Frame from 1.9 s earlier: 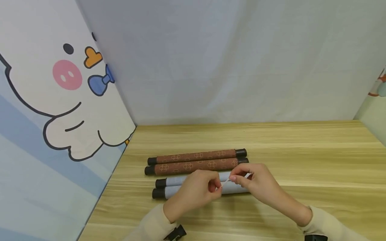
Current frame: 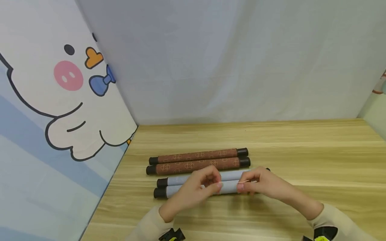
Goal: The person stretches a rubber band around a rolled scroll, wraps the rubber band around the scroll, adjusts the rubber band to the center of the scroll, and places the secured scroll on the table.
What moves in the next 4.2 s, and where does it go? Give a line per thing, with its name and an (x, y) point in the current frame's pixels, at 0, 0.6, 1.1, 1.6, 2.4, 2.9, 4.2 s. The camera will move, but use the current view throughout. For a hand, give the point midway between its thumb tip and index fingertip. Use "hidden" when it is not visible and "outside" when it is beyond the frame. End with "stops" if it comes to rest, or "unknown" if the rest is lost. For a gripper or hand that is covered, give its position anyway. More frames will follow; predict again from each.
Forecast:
white rubber band: (232, 183) (231, 193) (242, 194) (225, 211) (234, 211) (239, 206) (250, 190)
left hand: (218, 182) (218, 183) (244, 218) (225, 196) (222, 192) (215, 177) (192, 169)
right hand: (233, 185) (239, 195) (226, 177) (218, 224) (227, 212) (230, 209) (239, 186)

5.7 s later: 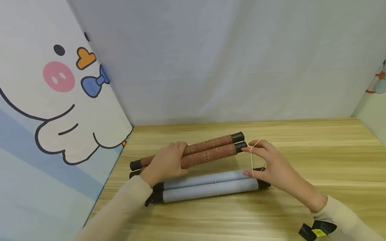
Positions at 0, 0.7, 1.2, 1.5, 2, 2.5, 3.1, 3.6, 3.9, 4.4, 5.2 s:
white rubber band: (253, 159) (255, 172) (250, 180) (249, 180) (248, 179) (250, 185) (251, 186) (243, 181) (247, 172) (252, 181) (247, 188)
brown patterned scroll: (189, 155) (201, 182) (199, 180) (197, 179) (196, 179) (197, 185) (198, 188) (194, 181) (185, 173) (194, 182) (190, 183)
left hand: (186, 157) (195, 178) (193, 177) (192, 177) (192, 176) (194, 182) (195, 184) (192, 179) (185, 171) (190, 176) (187, 178)
right hand: (238, 159) (236, 156) (253, 152) (254, 154) (241, 175) (243, 165) (245, 166) (228, 177) (236, 165) (239, 162) (252, 156)

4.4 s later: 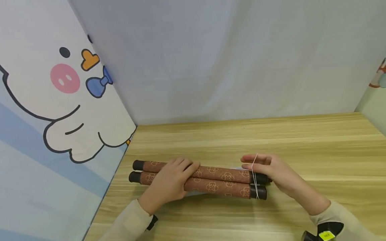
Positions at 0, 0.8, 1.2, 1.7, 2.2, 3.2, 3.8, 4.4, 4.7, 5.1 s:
white rubber band: (255, 177) (250, 184) (247, 183) (247, 190) (256, 183) (247, 184) (255, 185) (249, 201) (249, 188) (245, 178)
brown patterned scroll: (197, 179) (194, 179) (191, 180) (192, 181) (197, 183) (194, 181) (200, 185) (201, 191) (197, 183) (193, 179)
left hand: (193, 173) (191, 175) (189, 175) (190, 176) (195, 178) (191, 178) (195, 179) (198, 182) (194, 179) (191, 177)
right hand: (241, 158) (254, 152) (250, 157) (239, 181) (240, 158) (243, 177) (243, 160) (230, 182) (240, 163) (243, 174)

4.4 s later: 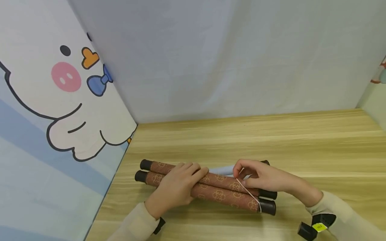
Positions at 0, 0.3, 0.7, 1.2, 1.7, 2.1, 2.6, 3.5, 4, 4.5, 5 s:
white rubber band: (252, 195) (251, 183) (247, 172) (242, 164) (240, 156) (240, 170) (243, 179) (241, 172) (243, 174) (246, 175) (239, 172)
brown patterned scroll: (204, 186) (200, 179) (196, 175) (194, 174) (197, 166) (193, 173) (199, 176) (206, 174) (224, 175) (228, 175) (229, 172)
left hand: (201, 178) (197, 175) (194, 173) (191, 169) (192, 166) (192, 169) (199, 173) (201, 170) (195, 172) (200, 171) (201, 170)
right hand: (233, 177) (242, 158) (245, 169) (239, 172) (255, 161) (251, 159) (228, 174) (235, 169) (231, 171) stops

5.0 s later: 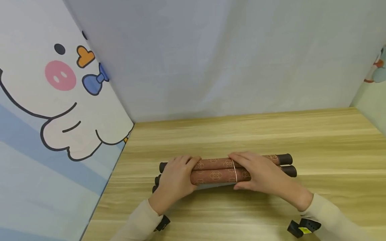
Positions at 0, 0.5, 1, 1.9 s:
white rubber band: (235, 170) (233, 172) (219, 160) hidden
brown patterned scroll: (226, 170) (229, 170) (212, 161) hidden
left hand: (197, 168) (199, 169) (188, 161) unknown
right hand: (227, 167) (223, 168) (240, 155) unknown

